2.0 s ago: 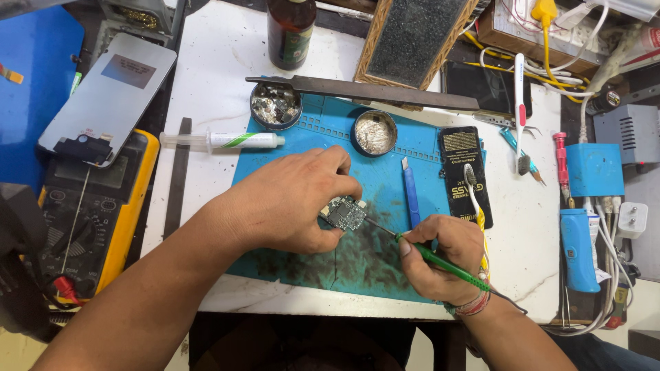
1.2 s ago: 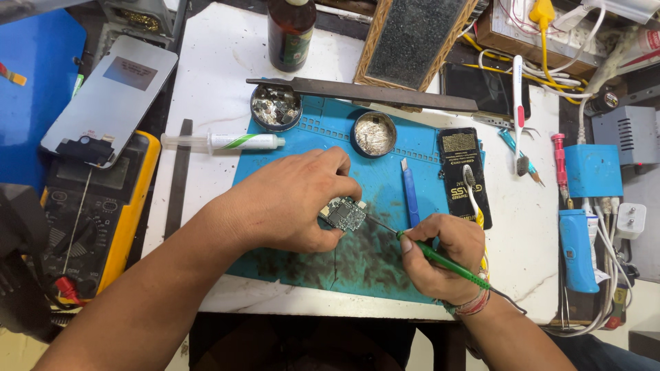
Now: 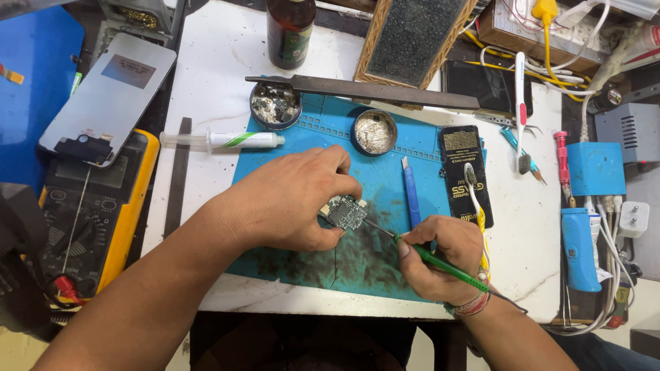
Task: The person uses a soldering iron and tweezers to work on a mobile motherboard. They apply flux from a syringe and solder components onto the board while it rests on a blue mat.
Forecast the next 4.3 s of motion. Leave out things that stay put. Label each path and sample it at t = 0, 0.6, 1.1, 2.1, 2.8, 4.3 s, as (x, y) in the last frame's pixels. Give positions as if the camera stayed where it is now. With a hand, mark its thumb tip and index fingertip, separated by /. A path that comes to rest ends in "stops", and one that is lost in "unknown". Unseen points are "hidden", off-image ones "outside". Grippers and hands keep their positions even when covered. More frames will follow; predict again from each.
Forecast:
left hand: (334, 239)/(355, 196) (334, 238)/(354, 198) (330, 238)/(354, 197) (332, 238)/(351, 180) (336, 237)/(345, 185) (328, 239)/(347, 193)
right hand: (404, 246)/(413, 244) (404, 245)/(414, 243) (414, 234)/(420, 237) (401, 245)/(410, 242) (402, 235)/(408, 235) outside/(659, 64)

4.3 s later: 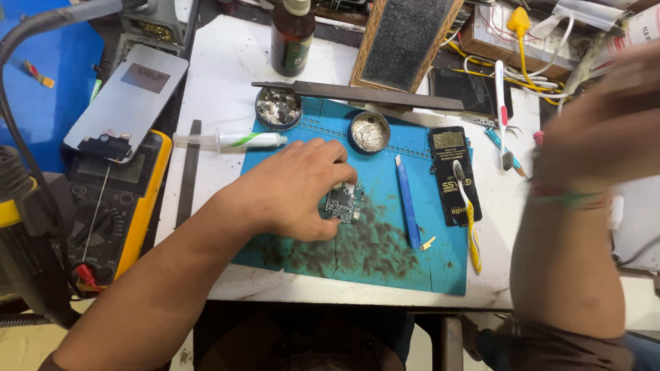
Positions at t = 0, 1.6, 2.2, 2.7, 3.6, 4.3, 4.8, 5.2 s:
green soldering iron: hidden outside (431, 237) (417, 247) (428, 247) (422, 220) stops
right hand: (631, 62)/(613, 62) outside (417, 230)/(415, 223) (400, 241)/(403, 231) (411, 239)/(411, 230) (400, 212)/(406, 211) stops

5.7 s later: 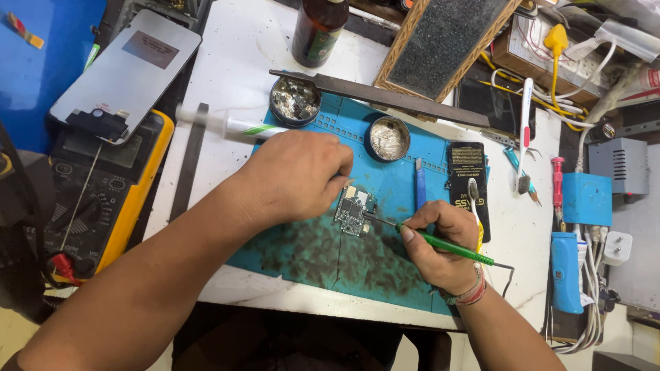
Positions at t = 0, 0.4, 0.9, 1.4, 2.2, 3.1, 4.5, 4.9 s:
white and green flux syringe: (236, 126) (236, 117) (231, 129) (230, 130) (241, 112) stops
left hand: (344, 187)/(340, 175) (338, 186)/(338, 182) (338, 187)/(339, 184) (346, 209)/(340, 184) (342, 235)/(350, 185) (351, 234)/(353, 180) (348, 240)/(350, 189) (346, 239)/(349, 189)

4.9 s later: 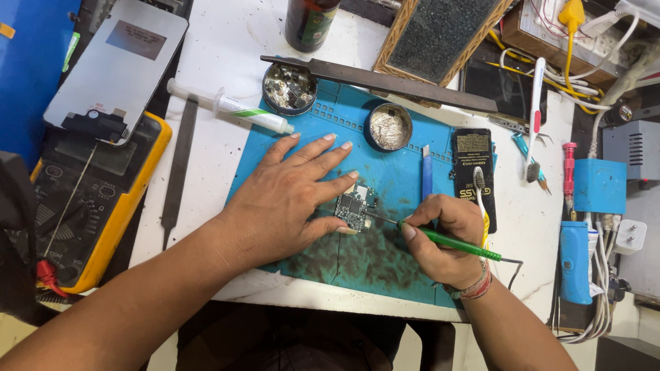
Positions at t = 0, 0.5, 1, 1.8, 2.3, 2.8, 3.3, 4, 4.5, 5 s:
green soldering iron: (433, 235) (449, 195) (434, 190) (445, 187) (444, 190) (445, 191) (446, 192) (434, 181) (443, 176) (487, 188)
round tin of pale flux paste: (389, 127) (389, 127) (381, 135) (394, 141) (394, 141) (394, 141) (394, 141) (392, 139) (390, 127) (387, 125)
round dark tin of solder scraps: (289, 88) (289, 88) (289, 88) (289, 88) (289, 88) (289, 88) (289, 88) (290, 83) (259, 77) (411, 183)
left hand: (348, 234)/(351, 181) (348, 231)/(353, 178) (346, 229)/(352, 177) (370, 186)/(365, 175) (351, 178)/(357, 174) (343, 178)/(364, 170) (356, 167)/(363, 161) (318, 109)/(273, 51) (287, 97)/(238, 38) (405, 214)/(431, 149)
right hand: (410, 223)/(418, 224) (431, 185)/(436, 176) (419, 185)/(423, 169) (415, 188)/(425, 164) (414, 188)/(426, 166) (415, 189)/(427, 168) (417, 189)/(429, 169) (397, 201)/(421, 158) (402, 201)/(434, 149) (487, 186)/(488, 156)

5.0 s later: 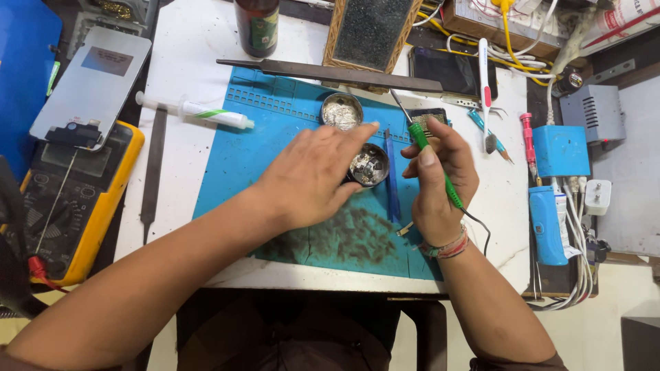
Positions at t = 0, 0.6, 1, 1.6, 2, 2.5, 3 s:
green soldering iron: (431, 157) (412, 182) (410, 181) (391, 206) stops
left hand: (362, 191)/(372, 127) (315, 218)/(314, 169) (312, 217)/(313, 173) stops
right hand: (429, 154)/(428, 128) (394, 166)/(397, 169) (395, 166)/(398, 170) (376, 203)/(380, 199) (372, 203)/(375, 199) stops

